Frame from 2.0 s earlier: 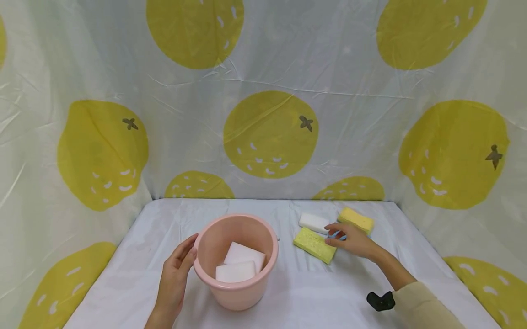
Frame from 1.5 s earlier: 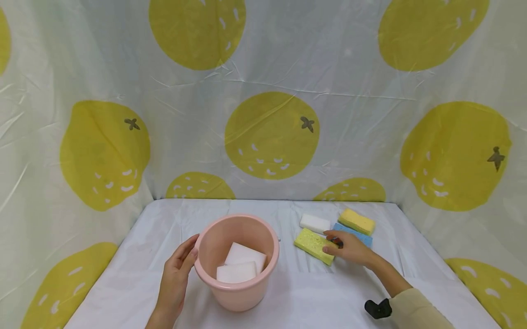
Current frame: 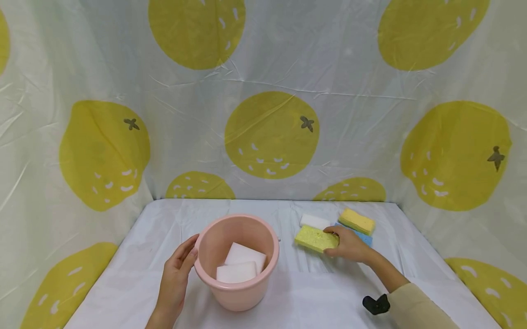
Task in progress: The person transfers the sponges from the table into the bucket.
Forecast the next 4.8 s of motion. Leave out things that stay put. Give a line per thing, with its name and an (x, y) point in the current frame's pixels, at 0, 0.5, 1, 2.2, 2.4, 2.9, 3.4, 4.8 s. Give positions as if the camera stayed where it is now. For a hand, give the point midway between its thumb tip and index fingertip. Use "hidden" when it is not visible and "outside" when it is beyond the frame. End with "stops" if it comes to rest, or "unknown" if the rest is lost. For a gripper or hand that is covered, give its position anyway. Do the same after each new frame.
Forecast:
yellow-green porous sponge: (316, 240) (317, 230) (310, 225) (276, 219) (266, 221) (240, 231) (235, 234) (238, 260)
right hand: (329, 243) (329, 234) (323, 228) (289, 221) (279, 224) (256, 233) (250, 236) (272, 223)

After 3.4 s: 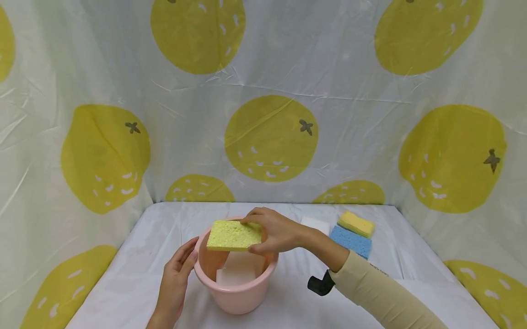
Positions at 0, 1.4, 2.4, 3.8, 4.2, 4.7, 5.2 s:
yellow-green porous sponge: (235, 236) (238, 262) stops
right hand: (250, 237) (271, 225) (310, 220) (352, 235) (358, 242) (360, 245) (361, 245)

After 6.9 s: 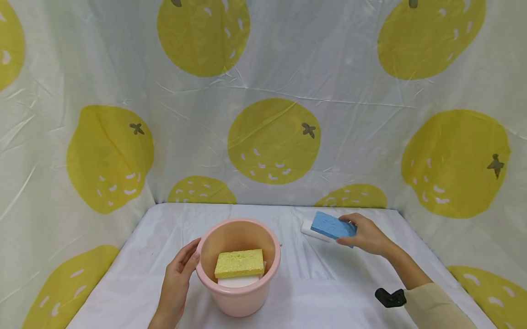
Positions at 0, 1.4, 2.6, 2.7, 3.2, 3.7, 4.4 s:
blue sponge: (333, 227) (304, 222) (252, 235) (248, 236) (238, 242) (240, 259) (240, 259)
right hand: (344, 230) (314, 226) (262, 238) (258, 240) (248, 245) (250, 235) (268, 230)

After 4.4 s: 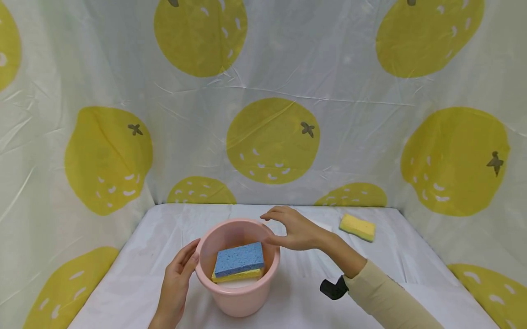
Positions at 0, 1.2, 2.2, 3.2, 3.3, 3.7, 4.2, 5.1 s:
right hand: (267, 231) (307, 219) (346, 221) (372, 231) (372, 231) (372, 232) (371, 230) (370, 226)

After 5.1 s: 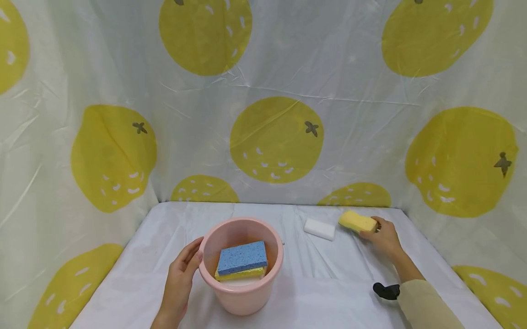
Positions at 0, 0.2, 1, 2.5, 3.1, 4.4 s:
yellow sponge with green scouring pad: (357, 222) (355, 221) (337, 213) (298, 211) (275, 220) (241, 248)
right hand: (374, 227) (370, 225) (353, 217) (312, 215) (290, 224) (259, 233)

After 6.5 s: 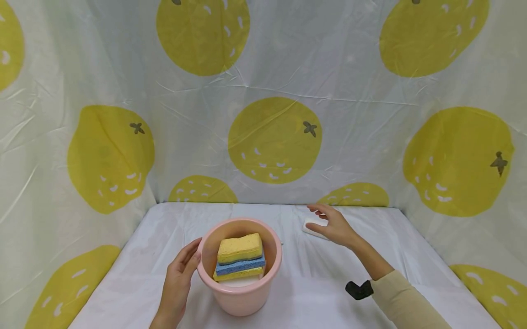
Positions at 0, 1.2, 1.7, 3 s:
right hand: (313, 217) (328, 221) (330, 226) (332, 231)

